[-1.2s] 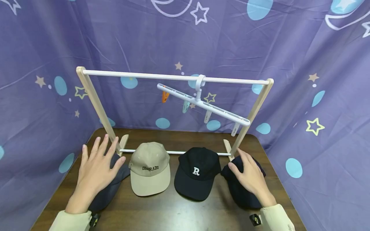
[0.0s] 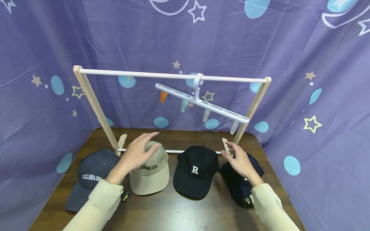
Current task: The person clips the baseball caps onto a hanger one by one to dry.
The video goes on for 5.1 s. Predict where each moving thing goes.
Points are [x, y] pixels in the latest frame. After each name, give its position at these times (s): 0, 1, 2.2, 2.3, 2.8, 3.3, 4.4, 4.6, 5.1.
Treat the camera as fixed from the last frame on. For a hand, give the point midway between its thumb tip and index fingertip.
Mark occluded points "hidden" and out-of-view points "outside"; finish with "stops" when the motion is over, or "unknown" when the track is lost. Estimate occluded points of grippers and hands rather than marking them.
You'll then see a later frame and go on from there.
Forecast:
left hand: [155, 138] [172, 141] [182, 147] [182, 148] [184, 150] [186, 151] [188, 148] [189, 147] [191, 149]
right hand: [220, 147] [214, 147] [206, 149] [206, 149] [204, 150] [204, 150] [200, 150] stops

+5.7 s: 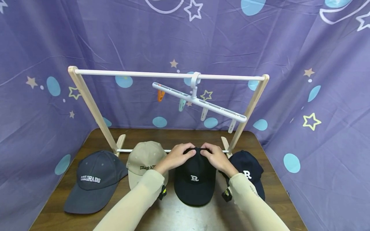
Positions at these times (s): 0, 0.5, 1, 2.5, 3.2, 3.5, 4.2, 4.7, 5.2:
black baseball cap with white R: [195, 176] [195, 177] [194, 174] [199, 165] [204, 167] [205, 165] [208, 164] stops
left hand: [192, 151] [194, 153] [194, 153] [199, 145] [202, 144] [203, 143] [207, 142] [212, 142] [213, 142]
right hand: [196, 152] [198, 154] [201, 155] [209, 148] [212, 146] [213, 146] [219, 146] [224, 146] [229, 135]

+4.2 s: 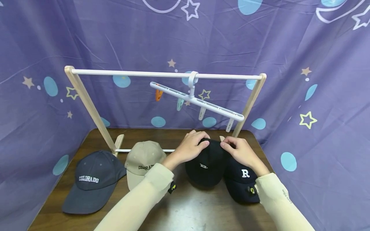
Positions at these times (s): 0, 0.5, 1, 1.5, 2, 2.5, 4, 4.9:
black baseball cap with white R: [206, 163] [207, 163] [207, 162] [208, 162] [208, 161] [209, 161] [211, 159] [214, 155]
left hand: [205, 141] [210, 141] [211, 141] [213, 141] [213, 140] [214, 140] [216, 138] [218, 134]
right hand: [217, 145] [222, 145] [227, 134] [227, 121] [226, 120] [225, 123] [223, 123] [220, 123]

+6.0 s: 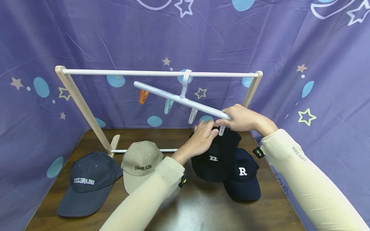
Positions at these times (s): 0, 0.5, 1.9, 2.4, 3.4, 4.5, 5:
black baseball cap with white R: [214, 155] [213, 155] [209, 153] [207, 153] [202, 152] [204, 146] [204, 146]
pale blue hanger with clips: [182, 100] [182, 100] [185, 95] [183, 94] [178, 90] stops
left hand: [214, 130] [213, 132] [210, 133] [206, 133] [197, 132] [159, 131] [146, 136]
right hand: [216, 124] [215, 126] [213, 129] [211, 130] [211, 139] [197, 152] [190, 153]

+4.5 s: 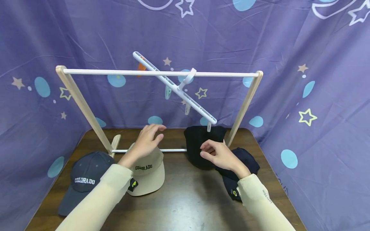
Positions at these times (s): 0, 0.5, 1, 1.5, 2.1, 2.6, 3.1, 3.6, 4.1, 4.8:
beige Colorado baseball cap: [145, 167] [145, 167] [145, 167] [145, 167] [145, 167] [146, 169] [146, 172] [149, 171] stops
left hand: [160, 131] [146, 136] [136, 140] [131, 142] [132, 145] [134, 147] [134, 150] [138, 152] [143, 154] [148, 156]
right hand: [197, 152] [190, 153] [184, 155] [175, 155] [169, 158] [168, 160] [168, 161] [166, 157] [162, 150] [159, 156]

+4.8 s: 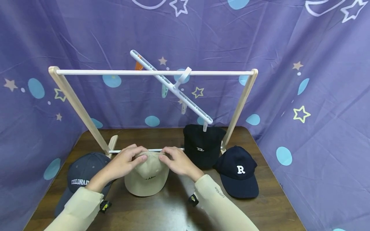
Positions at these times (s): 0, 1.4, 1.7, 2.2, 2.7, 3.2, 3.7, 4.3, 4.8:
beige Colorado baseball cap: [147, 173] [161, 169] [162, 168] [166, 167] [169, 160] [173, 155] [172, 150] [168, 148] [168, 148]
left hand: [144, 156] [152, 157] [153, 156] [154, 152] [159, 144] [163, 135] [165, 128] stops
right hand: [155, 156] [162, 155] [164, 154] [165, 150] [169, 143] [172, 135] [173, 131] [182, 105] [181, 98]

